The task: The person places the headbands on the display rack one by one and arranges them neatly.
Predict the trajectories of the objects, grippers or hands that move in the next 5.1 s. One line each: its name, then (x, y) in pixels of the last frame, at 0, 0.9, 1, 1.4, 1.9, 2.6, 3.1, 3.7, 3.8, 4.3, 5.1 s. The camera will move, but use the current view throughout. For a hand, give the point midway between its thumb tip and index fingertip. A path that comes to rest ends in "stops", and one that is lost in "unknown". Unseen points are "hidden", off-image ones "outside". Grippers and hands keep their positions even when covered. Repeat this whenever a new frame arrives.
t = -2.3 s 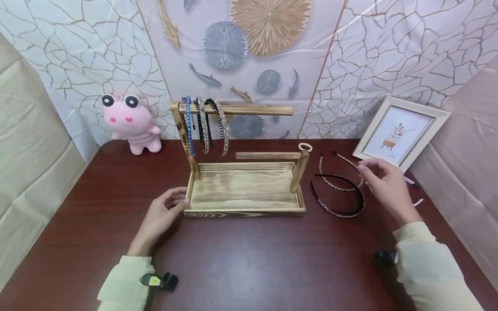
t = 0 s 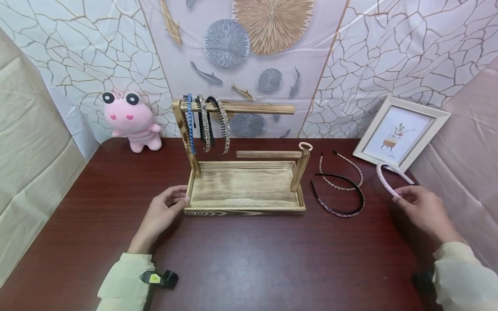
pale pink headband: (387, 180) (384, 156) (378, 154) (358, 141) (329, 118) (276, 115) (248, 117) (241, 118) stops
right hand: (396, 195) (390, 176) (385, 174) (364, 161) (332, 143) (282, 138) (255, 140) (246, 139) (247, 139) (257, 138) (338, 173)

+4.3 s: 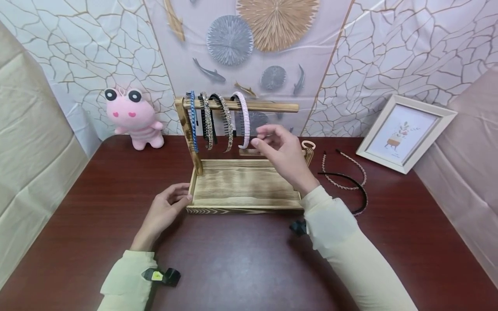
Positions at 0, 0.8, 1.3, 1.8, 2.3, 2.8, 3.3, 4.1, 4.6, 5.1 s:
black headband with purple beads: (352, 194) (352, 194) (352, 194) (342, 197) (344, 200) (343, 188) (347, 171) (346, 152) (337, 129) (316, 113)
right hand: (260, 137) (342, 172) (366, 195) (367, 199) (370, 202) (368, 197) (367, 179) (364, 155) (347, 138) (325, 125)

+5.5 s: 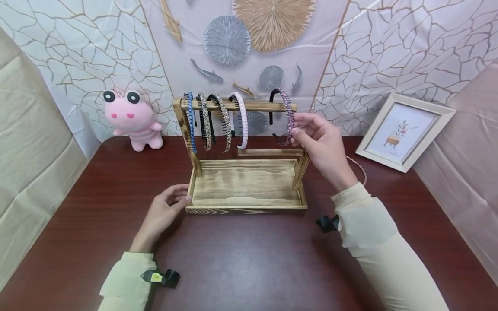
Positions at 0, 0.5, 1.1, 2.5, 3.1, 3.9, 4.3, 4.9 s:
black headband with purple beads: (285, 113) (261, 116) stops
thin gold beaded headband: (358, 170) (358, 170) (358, 170) (358, 170) (358, 170) (341, 175) stops
right hand: (295, 125) (270, 125) (266, 123) (354, 155) (364, 180) (366, 186) stops

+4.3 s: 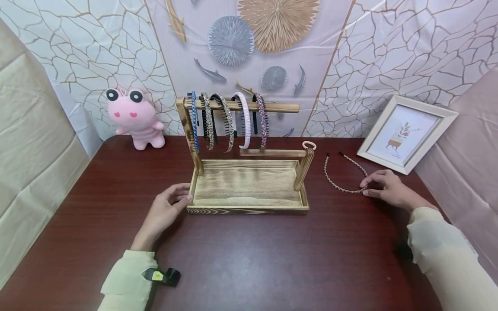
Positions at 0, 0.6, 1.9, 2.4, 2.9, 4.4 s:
thin gold beaded headband: (346, 175) (347, 175) (348, 176) (347, 177) (347, 174) (355, 150)
right hand: (366, 189) (366, 190) (366, 192) (367, 194) (367, 188) (375, 152)

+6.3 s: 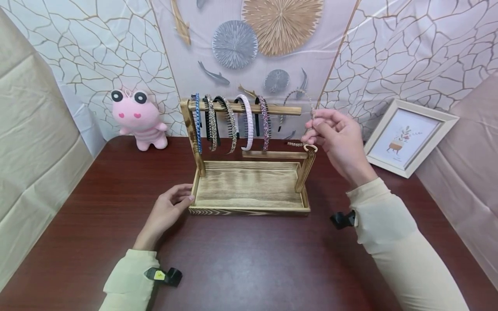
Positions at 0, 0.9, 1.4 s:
thin gold beaded headband: (300, 114) (278, 119) (278, 120)
right hand: (315, 119) (288, 126) (288, 126)

